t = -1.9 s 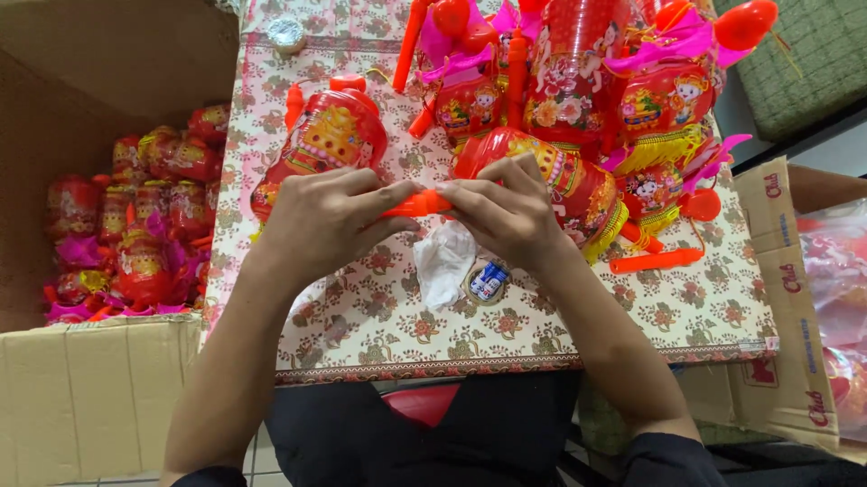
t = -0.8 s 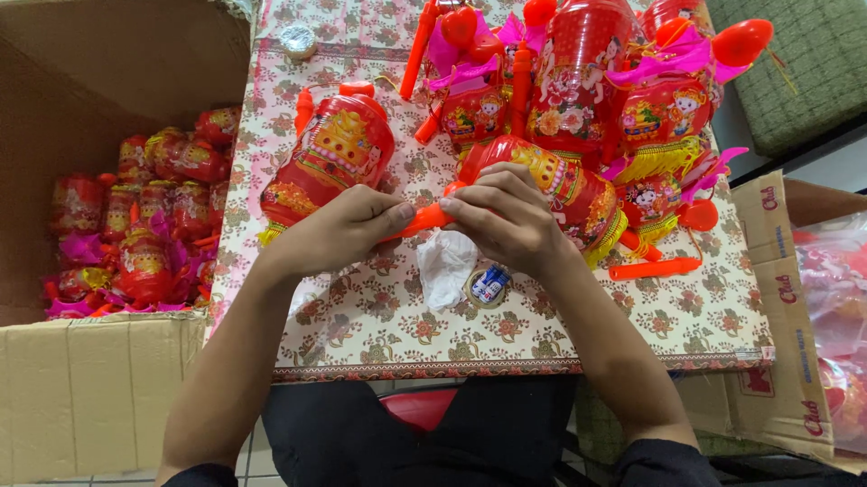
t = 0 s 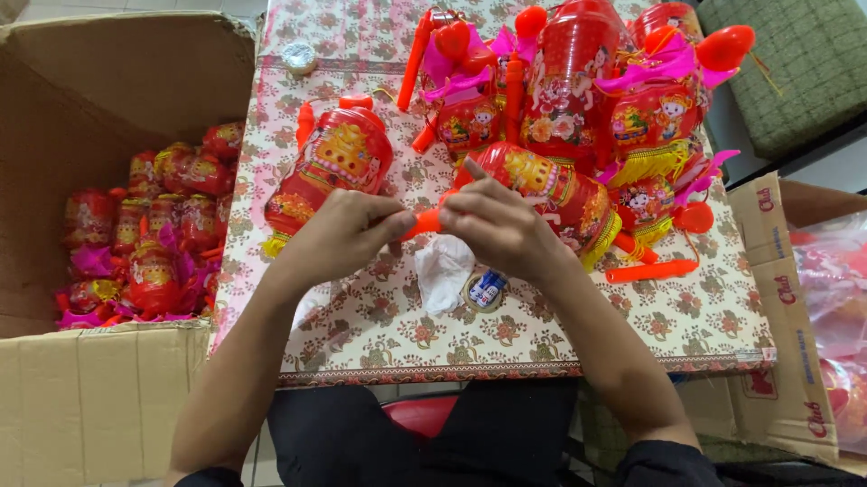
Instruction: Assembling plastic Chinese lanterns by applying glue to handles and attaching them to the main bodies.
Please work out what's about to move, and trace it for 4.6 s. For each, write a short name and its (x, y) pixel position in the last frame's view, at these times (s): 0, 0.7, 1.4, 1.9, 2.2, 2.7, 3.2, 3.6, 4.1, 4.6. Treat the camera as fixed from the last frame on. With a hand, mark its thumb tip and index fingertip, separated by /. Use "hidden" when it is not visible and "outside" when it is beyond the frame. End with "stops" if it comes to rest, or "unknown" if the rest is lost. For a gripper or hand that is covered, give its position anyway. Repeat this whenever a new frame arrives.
large red lantern with yellow fringe: (549, 196) (549, 196) (549, 196) (549, 196) (549, 196) (549, 196) (549, 196) (549, 196) (526, 196) (465, 168)
orange-red lantern handle: (423, 223) (415, 235) (411, 217) (408, 205) (415, 199) (423, 199) (430, 196) (437, 188) (412, 157) (379, 170)
left hand: (414, 224)/(410, 250) (412, 240)/(413, 236) (425, 236)/(412, 205) (420, 218)/(403, 201) (424, 214)/(408, 178) (423, 206)/(415, 185) (422, 208)/(421, 184) (424, 197)/(415, 170) (412, 180)/(413, 169) (444, 224)/(411, 171)
right hand: (438, 223)/(436, 221) (443, 231)/(444, 245) (445, 225)/(448, 207) (450, 223)/(451, 208) (455, 211)/(461, 194) (463, 203)/(466, 180) (453, 204)/(459, 184) (462, 192)/(463, 172) (505, 237)/(509, 152) (488, 199)/(525, 107)

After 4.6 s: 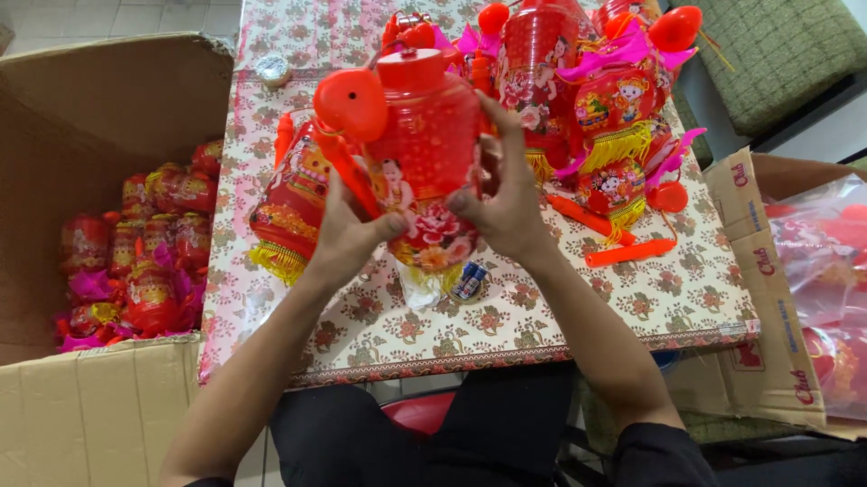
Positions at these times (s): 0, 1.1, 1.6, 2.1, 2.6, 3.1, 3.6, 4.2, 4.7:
large red lantern with yellow fringe: (423, 162) (389, 148) (423, 166) (368, 143) (437, 180) (369, 148) (444, 168) (395, 174) (432, 168)
orange-red lantern handle: (348, 172) (325, 164) (354, 184) (313, 152) (381, 171) (273, 148) (387, 150) hidden hidden
white wiping cloth: (423, 289) (431, 203) (495, 151) (407, 174) (507, 124) (392, 224) (520, 137) (439, 173) (490, 168)
left hand: (413, 219)/(382, 171) (393, 210)/(360, 158) (435, 240)/(379, 166) (356, 197)/(345, 151) (437, 217)/(382, 152) (330, 189)/(401, 174) (408, 193)/(379, 131) (367, 200)/(417, 173) (424, 242)/(393, 154)
right hand: (445, 190)/(477, 100) (421, 222)/(438, 143) (454, 172)/(478, 112) (422, 276)/(381, 223) (438, 283)/(386, 250) (432, 288)/(385, 274) (424, 216)/(472, 136) (454, 238)/(418, 171) (422, 282)/(414, 201)

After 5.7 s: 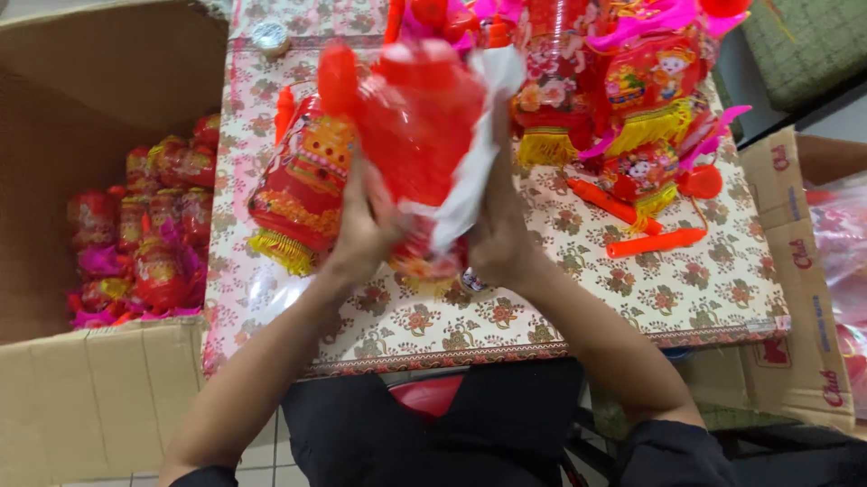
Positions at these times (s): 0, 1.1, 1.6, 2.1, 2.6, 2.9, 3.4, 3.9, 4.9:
large red lantern with yellow fringe: (423, 156) (293, 123) (327, 101) (502, 41) (502, 58) (501, 64) (507, 67) (519, 62) (522, 53)
orange-red lantern handle: hidden hidden hidden hidden hidden hidden hidden (463, 78) (456, 25)
white wiping cloth: (478, 149) (436, 199) (461, 226) stops
left hand: (418, 201)/(376, 120) (265, 173)/(298, 94) (254, 113)/(281, 59) (469, 48)/outside (466, 65)/(442, 25) (485, 73)/(450, 16) (506, 87)/(463, 18) (511, 90)/(473, 19) (534, 105)/(494, 17)
right hand: (455, 197)/(448, 158) (437, 202)/(459, 208) (458, 158)/(452, 134) (501, 88)/(552, 15) (517, 100)/(554, 30) (496, 111)/(531, 42) (505, 133)/(551, 35) (648, 104)/(709, 36) (631, 97)/(695, 38)

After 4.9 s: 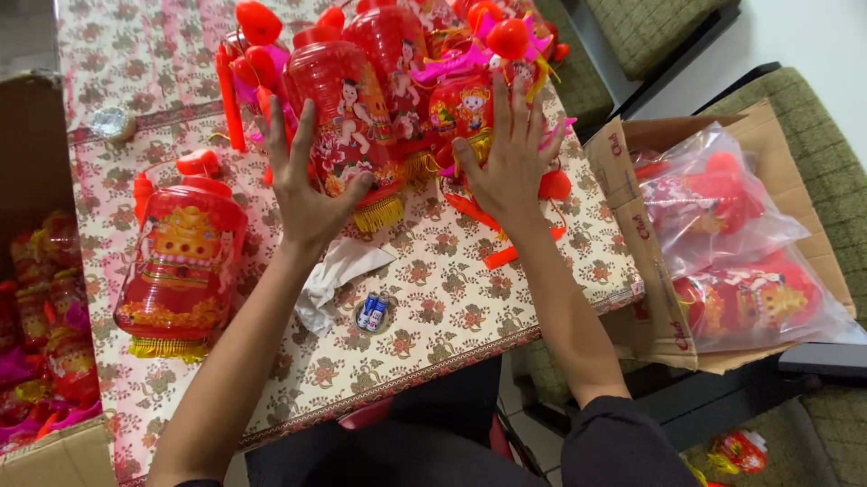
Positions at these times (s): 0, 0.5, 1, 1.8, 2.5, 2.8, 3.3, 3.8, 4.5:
large red lantern with yellow fringe: (345, 124) (347, 136) (353, 146) (344, 155) stops
large red lantern with yellow fringe: (183, 264) (183, 264) (183, 264) (183, 264) (129, 267) (130, 298) (188, 284) (187, 322) (170, 295)
orange-red lantern handle: (271, 115) (285, 135) (268, 155) hidden hidden hidden hidden hidden hidden
orange-red lantern handle: (142, 198) (142, 198) (142, 198) (142, 198) (78, 304) (47, 356) (74, 339) (48, 403) (98, 338)
red handle cap with wired heart ornament: (198, 162) (198, 162) (198, 162) (198, 162) (70, 165) (8, 307) (64, 320) (32, 355) (54, 264)
left hand: (371, 166)/(307, 99) (379, 200)/(318, 133) (398, 205)/(321, 133) (335, 226)/(298, 181) (38, 348)/(42, 302) (5, 379)/outside (79, 360)/(44, 316) (140, 396)/(24, 356) (157, 357)/outside
right hand: (456, 141)/(498, 79) (456, 151)/(500, 94) (456, 147)/(505, 95) (389, 212)/(392, 180) (189, 373)/(198, 242) (233, 349)/(180, 258) (291, 267)/(204, 245) (254, 339)/(208, 262) (245, 324)/(230, 236)

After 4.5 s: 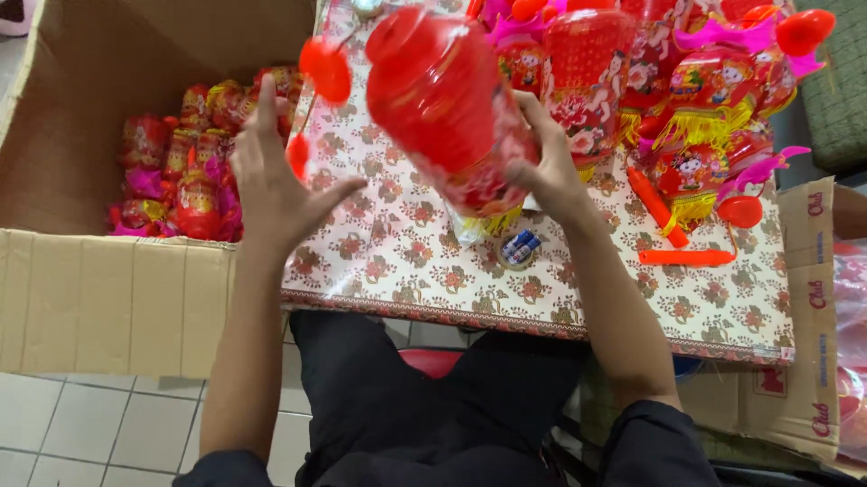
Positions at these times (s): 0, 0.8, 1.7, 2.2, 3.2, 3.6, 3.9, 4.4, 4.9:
large red lantern with yellow fringe: (454, 111) (551, 161) (409, 126) (417, 130) stops
orange-red lantern handle: (297, 158) (374, 148) (382, 241) (415, 206) (411, 213) (413, 230) (416, 234) (410, 243) (415, 246)
red handle cap with wired heart ornament: (325, 70) (473, 93) (418, 232) (453, 225) (461, 238) (456, 224) (463, 232) (453, 230) (450, 236)
left hand: (368, 180)/(266, 86) (340, 166)/(322, 162) (336, 254)/(328, 253) (376, 212)/(373, 211) (417, 242)/(386, 192) (349, 206)/(384, 254) (416, 245)/(394, 229) (413, 250)/(397, 236) (425, 271)/(403, 231)
right hand: (503, 164)/(486, 100) (572, 218)/(599, 120) (464, 116)/(396, 85) (473, 197)/(455, 187) (457, 221)/(459, 202) (459, 239)/(460, 222) (458, 237)/(459, 218) (449, 239)/(453, 219) (450, 246)/(456, 226)

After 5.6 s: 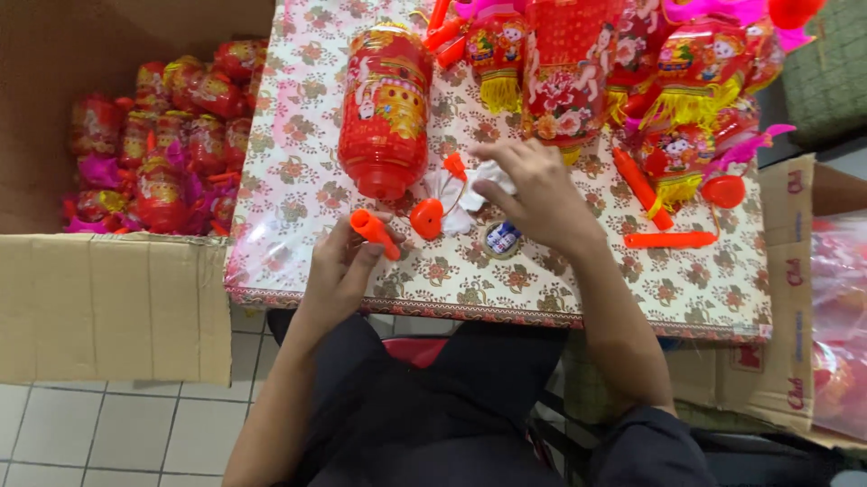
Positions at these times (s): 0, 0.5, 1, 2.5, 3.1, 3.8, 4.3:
orange-red lantern handle: (374, 233) (394, 242) (404, 258) (409, 267) (386, 242) (378, 236) (403, 226)
pair of blue batteries: (503, 237) (504, 236) (473, 219) (452, 272) (392, 239) (390, 233) hidden
left hand: (381, 244)/(389, 216) (396, 250)/(409, 225) (414, 267)/(418, 240) (420, 277)/(417, 248) (397, 255)/(396, 226) (399, 245)/(396, 224) (404, 238)/(403, 212)
right hand: (471, 186)/(471, 155) (499, 236)/(499, 220) (481, 226)/(485, 222) (451, 280)/(478, 272) (434, 246)/(412, 218) (452, 167)/(462, 148) (417, 225)/(412, 220)

